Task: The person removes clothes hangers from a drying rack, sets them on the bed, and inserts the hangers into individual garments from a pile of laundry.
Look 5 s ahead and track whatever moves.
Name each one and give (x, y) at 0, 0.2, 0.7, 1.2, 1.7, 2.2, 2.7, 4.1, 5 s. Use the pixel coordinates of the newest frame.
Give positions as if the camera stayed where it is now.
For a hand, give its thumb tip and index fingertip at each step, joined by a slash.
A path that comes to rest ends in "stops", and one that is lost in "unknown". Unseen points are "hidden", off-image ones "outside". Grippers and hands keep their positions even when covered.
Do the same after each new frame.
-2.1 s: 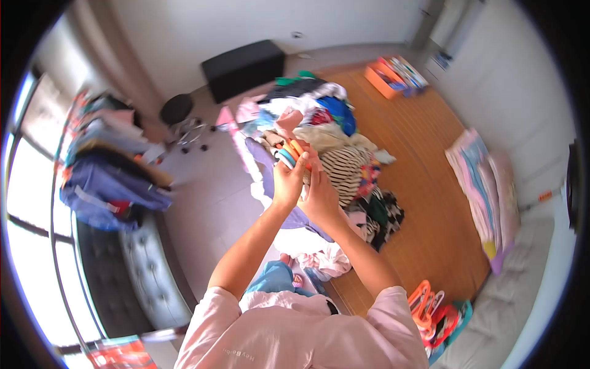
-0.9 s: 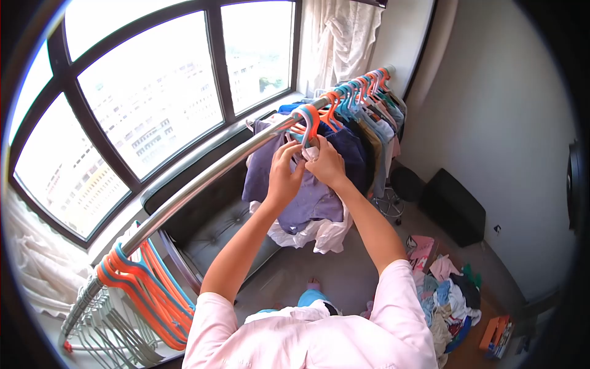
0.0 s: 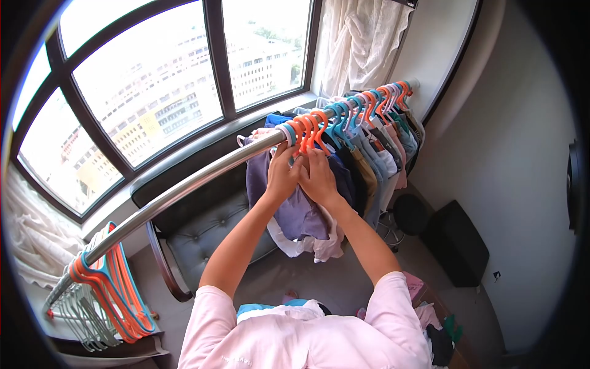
bunch of orange and blue hangers: (115, 288) (115, 288) (115, 288) (115, 288) (116, 286) (119, 286) (121, 285) outside outside
left hand: (302, 160)/(299, 146) (294, 163)/(292, 149) (284, 173)/(281, 158) (217, 224)/(214, 210) (95, 306)/(81, 297) (95, 291)/(91, 286) (97, 288)/(100, 281) outside outside
right hand: (295, 169)/(309, 147) (293, 170)/(305, 149) (291, 177)/(297, 159) (224, 216)/(224, 200) (107, 282)/(111, 275) (100, 292)/(103, 285) (99, 291)/(103, 284) outside outside

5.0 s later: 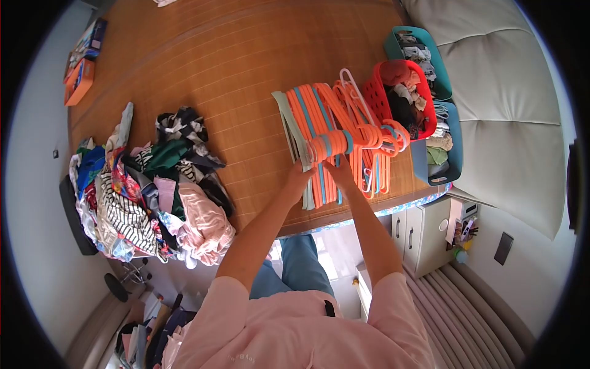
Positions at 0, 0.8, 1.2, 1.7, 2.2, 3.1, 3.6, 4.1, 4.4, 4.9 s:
bunch of orange and blue hangers: (318, 143) (332, 141) stops
black and white striped garment: (127, 214) (127, 214) (130, 214) (146, 188) (207, 177) (182, 213) (154, 225) (182, 232) (181, 204) (164, 217)
red floral shirt: (127, 183) (127, 183) (131, 178) (136, 165) (199, 123) (226, 149) stops
gray garment: hidden (140, 195) (148, 185) (134, 208) (140, 190) stops
left hand: (317, 168)/(313, 156) (164, 209)/(150, 203) (134, 217)/(118, 213) (160, 222)/(146, 209) (196, 208)/(189, 193) (169, 219)/(181, 211) (156, 225)/(143, 211) (147, 209)/(152, 200) (166, 219)/(169, 217) (131, 243)/(129, 241)
right hand: (322, 159)/(330, 148) (198, 203)/(197, 189) (149, 205)/(157, 180) (178, 194)/(181, 182) (220, 194)/(235, 168) (216, 217)/(197, 195) (176, 197)/(171, 183) (185, 186)/(185, 185) (218, 195)/(226, 178) (234, 184)/(240, 184)

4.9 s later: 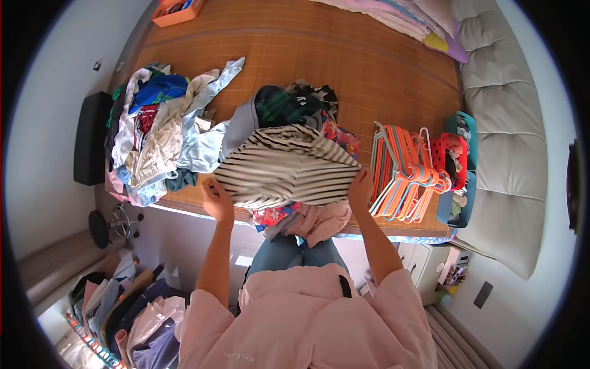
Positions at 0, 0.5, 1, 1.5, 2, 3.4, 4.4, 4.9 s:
black and white striped garment: (288, 169) (295, 180) (301, 185) (319, 180) (323, 178) (287, 198) (295, 193) (298, 193)
pale green hanger: hidden hidden hidden (393, 168) (395, 152) (345, 179) (304, 167) (310, 172)
left hand: (219, 179)/(214, 177) (291, 167)/(295, 160) (285, 169)/(286, 161) (362, 181)/(367, 176) (396, 178)/(391, 160) (311, 186)/(306, 183) (265, 182)/(263, 178) (269, 183)/(269, 176)
right hand: (357, 170)/(358, 172) (306, 181)/(305, 172) (316, 178)/(314, 172) (409, 183)/(418, 171) (392, 179)/(402, 169) (327, 177)/(332, 182) (343, 176)/(345, 170) (353, 173)/(355, 169)

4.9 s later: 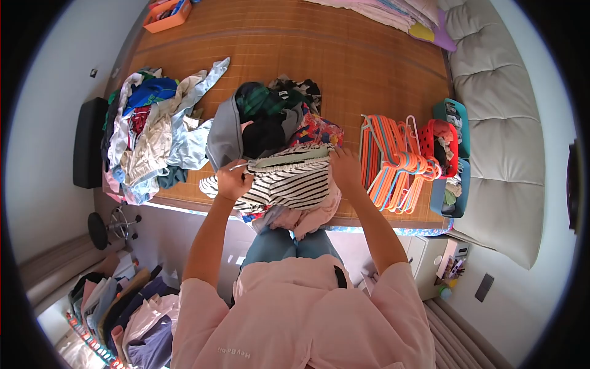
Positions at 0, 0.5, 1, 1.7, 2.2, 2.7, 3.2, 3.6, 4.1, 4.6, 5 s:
black and white striped garment: (278, 183) (281, 179) (285, 179) (277, 166) (193, 179) (150, 163) stops
red floral shirt: (318, 131) (318, 131) (318, 131) (318, 131) (318, 131) (318, 131) (318, 131) (299, 163) (292, 167) (295, 168) (267, 166)
pale green hanger: (286, 160) (283, 162) (292, 154) (279, 125) (159, 138) hidden hidden hidden hidden hidden hidden
left hand: (246, 171)/(245, 165) (251, 168)/(250, 166) (259, 165)/(257, 159) (217, 166)/(212, 162) (152, 186)/(151, 184) (143, 168)/(131, 160) (259, 164)/(261, 144) (281, 171)/(279, 155) (274, 195)/(272, 184) (274, 193)/(272, 173) (244, 145)/(256, 149)
right hand: (331, 160)/(334, 155) (326, 167)/(318, 158) (328, 166)/(324, 155) (332, 149)/(335, 138) (195, 145)/(202, 142) (170, 132)/(171, 123) (287, 152)/(296, 137) (318, 161)/(318, 160) (301, 161)/(301, 161) (288, 161)/(291, 161) (284, 173)/(277, 157)

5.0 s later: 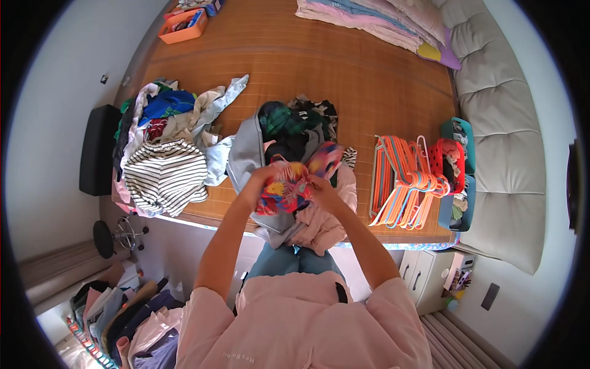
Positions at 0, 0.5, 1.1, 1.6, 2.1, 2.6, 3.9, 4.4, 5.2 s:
red floral shirt: (290, 184) (282, 195) (276, 175) (312, 216) (281, 175) (279, 174) (286, 186) (297, 178) (321, 177)
left hand: (277, 165)/(287, 169) (235, 172)/(237, 179) (290, 180)/(284, 169) (284, 201)/(292, 202) (257, 188)/(252, 191) (258, 198)/(251, 191) (254, 157)/(258, 151) (299, 173)/(293, 159) (409, 180)/(411, 182)
right hand: (309, 192)/(303, 177) (315, 182)/(320, 183) (305, 192)/(296, 189) (349, 171)/(347, 168) (311, 181)/(325, 166) (324, 191)/(326, 189) (327, 169)/(329, 164) (347, 179)/(351, 171) (407, 192)/(416, 182)

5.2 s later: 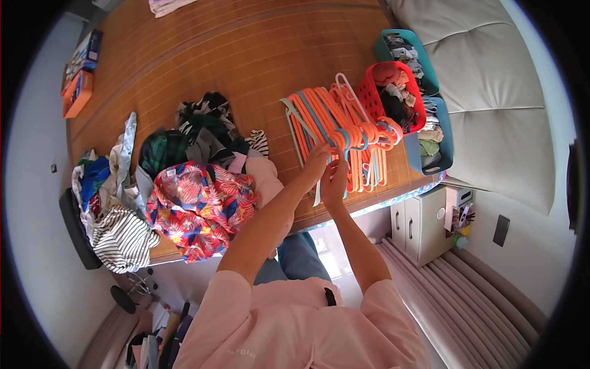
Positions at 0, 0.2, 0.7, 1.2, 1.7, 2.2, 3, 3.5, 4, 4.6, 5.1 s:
red floral shirt: (201, 208) (201, 208) (186, 218) (184, 226) (173, 236) (172, 254) (171, 250) (182, 252) (174, 262) (181, 268) (153, 271)
pale green hanger: (302, 145) (302, 146) (242, 148) (215, 193) (206, 198) (197, 217) (187, 211) (195, 207) (179, 210) (185, 217) (147, 208)
left hand: (326, 151)/(333, 149) (330, 154)/(335, 154) (194, 194)/(185, 190) (154, 225)/(153, 225) (146, 228)/(147, 227) (162, 247)/(158, 245) (141, 238)/(146, 246) (146, 240)/(153, 248) (143, 246)/(148, 253) (158, 249)/(156, 248) (136, 267)/(128, 277)
right hand: (329, 167)/(338, 149) (325, 167)/(335, 153) (258, 172)/(260, 163) (195, 188)/(198, 188) (190, 196)/(194, 195) (166, 237)/(164, 232) (201, 208)/(197, 205) (219, 203)/(220, 197) (194, 237)/(193, 224) (188, 244)/(174, 236) (134, 243)/(131, 235)

